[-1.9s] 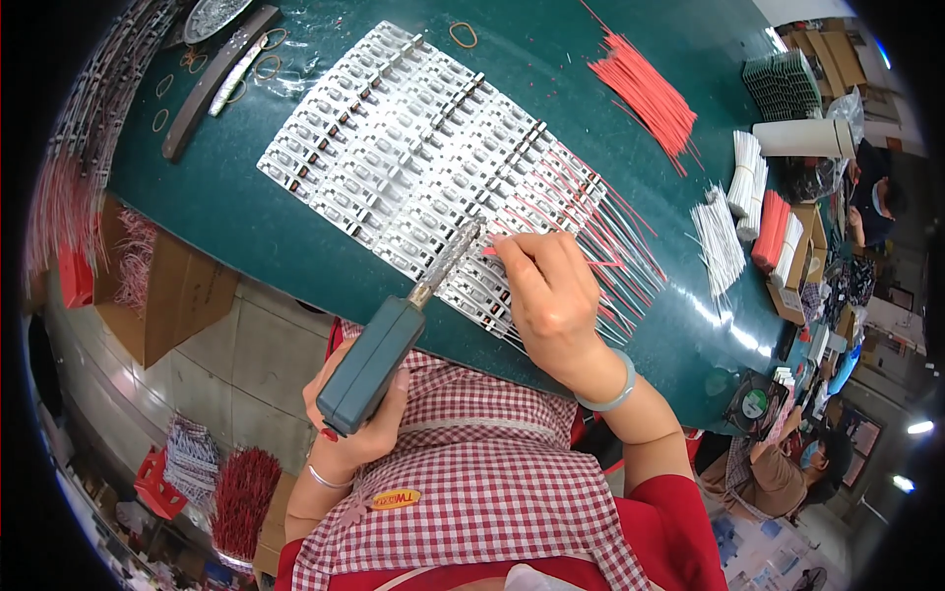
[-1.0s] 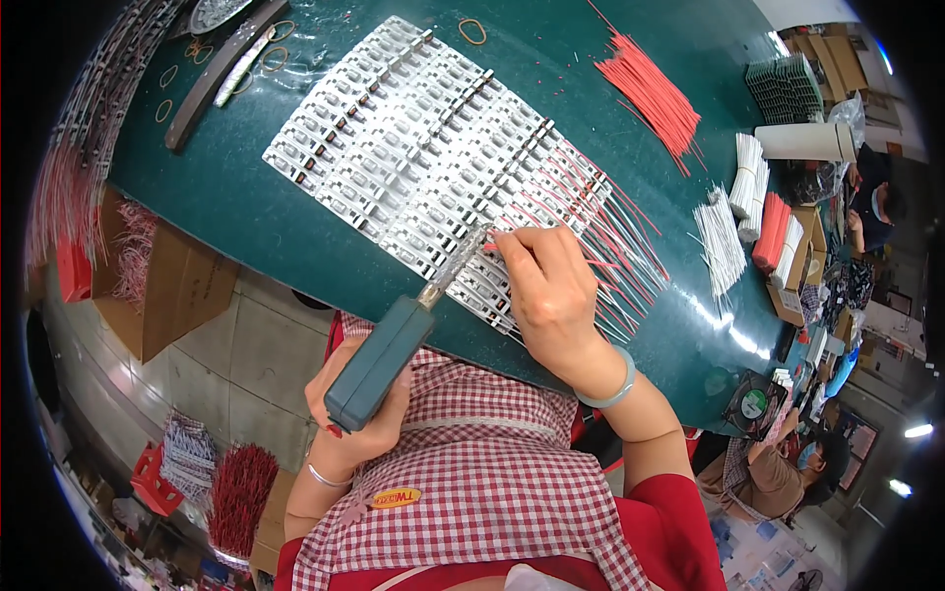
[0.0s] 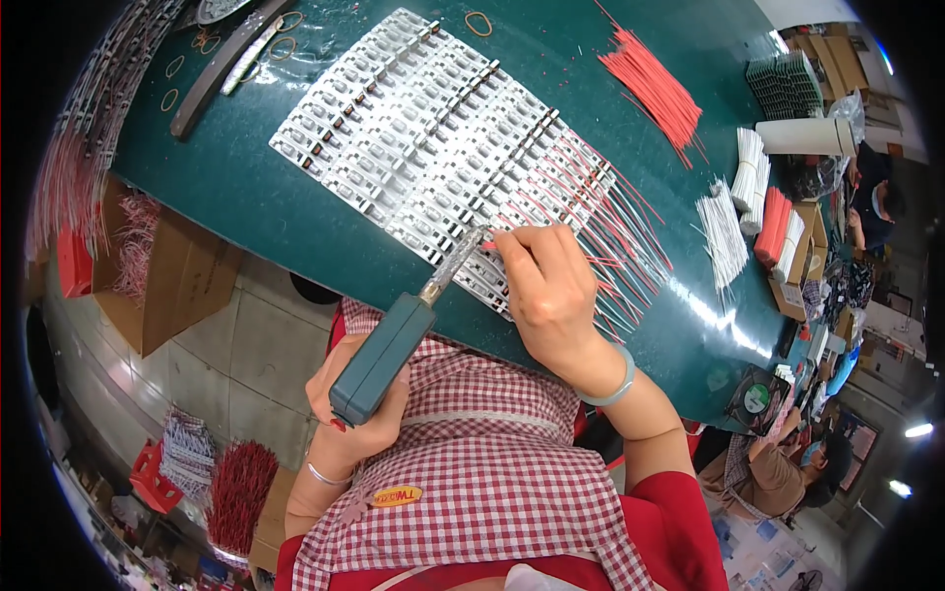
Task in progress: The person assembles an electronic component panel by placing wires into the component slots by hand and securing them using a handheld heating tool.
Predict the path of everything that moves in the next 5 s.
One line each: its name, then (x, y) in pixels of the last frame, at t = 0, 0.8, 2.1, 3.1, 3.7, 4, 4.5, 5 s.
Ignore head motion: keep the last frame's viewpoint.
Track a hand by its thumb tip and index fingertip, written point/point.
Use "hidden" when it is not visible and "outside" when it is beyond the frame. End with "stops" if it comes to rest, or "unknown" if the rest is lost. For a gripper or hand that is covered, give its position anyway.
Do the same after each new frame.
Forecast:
dark green soldering gun: (390, 344) (372, 352) (365, 363) (379, 360) (362, 371) (365, 372) (365, 375) (300, 384)
small bunch of red wires: (549, 253) (543, 259) (540, 261) (535, 276) (533, 277) (526, 289) stops
left hand: (397, 374)/(394, 353) (389, 383)/(379, 357) (384, 387)/(375, 365) (387, 386)/(381, 368) (378, 395)/(368, 372) (379, 395)/(370, 373) (379, 394)/(368, 377) (341, 406)/(301, 368)
right hand: (511, 253)/(504, 233) (515, 270)/(496, 241) (498, 267)/(494, 243) (494, 277)/(488, 252) (495, 279)/(485, 253) (488, 282)/(478, 267) stops

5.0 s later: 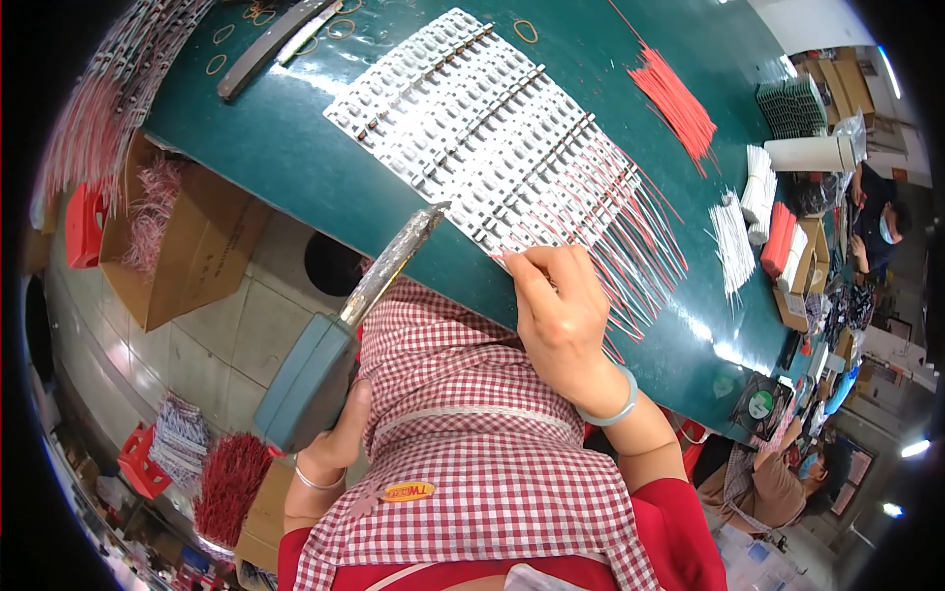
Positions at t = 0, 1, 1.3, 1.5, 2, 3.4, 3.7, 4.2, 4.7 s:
dark green soldering gun: (320, 362) (357, 330) (350, 339) (346, 339) (360, 329) (305, 292) (318, 280) (338, 267) (365, 233)
white component panel: (481, 145) (481, 145) (481, 145) (481, 145) (481, 145) (544, 190) stops
small bunch of red wires: (558, 281) (505, 230) (505, 229) (505, 231) (514, 224) hidden hidden hidden hidden
left hand: (360, 388)/(324, 345) (371, 356)/(360, 336) (368, 366)/(361, 347) (366, 360)/(355, 338) (373, 353)/(364, 330) (348, 321)/(313, 278) (364, 311)/(337, 269) (368, 299)/(330, 254) unknown
right hand: (518, 274)/(514, 254) (472, 228)/(458, 207) (473, 229)/(456, 204) (471, 230)/(456, 207) (479, 215)/(471, 196) (521, 304)/(536, 261) (654, 120)/(664, 98) (658, 101)/(655, 95) (682, 87)/(675, 75)

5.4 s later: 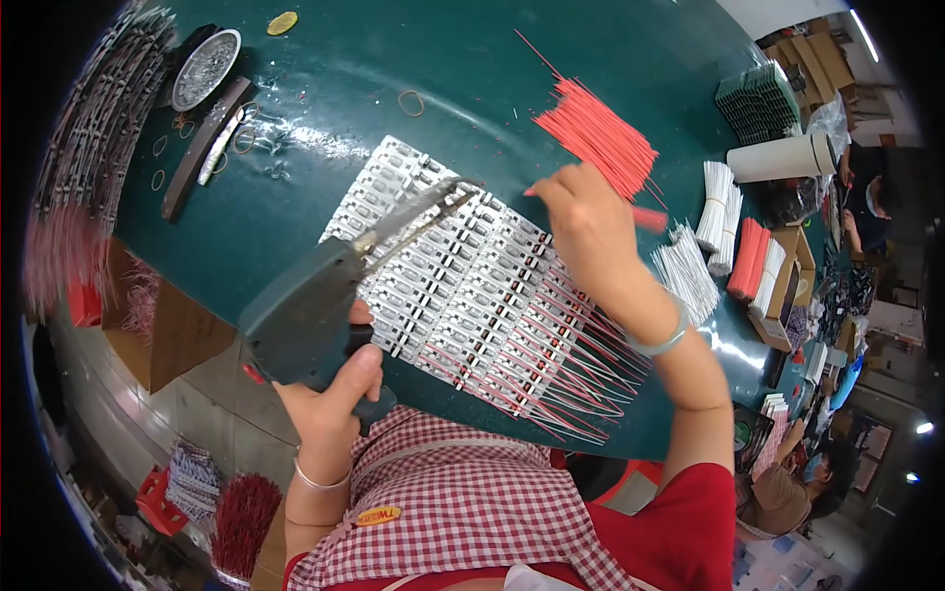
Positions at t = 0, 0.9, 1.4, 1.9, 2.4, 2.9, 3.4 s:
dark green soldering gun: (313, 300) (422, 299) (403, 308) (404, 314) (416, 317) (394, 331) (402, 331)
small bunch of red wires: (602, 208) (568, 241) (568, 242) (565, 248) (562, 249) (562, 251) (558, 260)
left hand: (362, 350)/(330, 290) (438, 334)/(428, 315) (431, 342)/(420, 323) (425, 348)/(415, 326) (427, 350)/(423, 330) (420, 364)/(407, 336) (419, 363)/(412, 339)
right hand: (554, 205)/(541, 197) (527, 247)/(519, 214) (529, 245)/(520, 215) (524, 252)/(519, 221) (521, 255)/(515, 223) (520, 254)/(514, 224) (513, 266)/(507, 236)

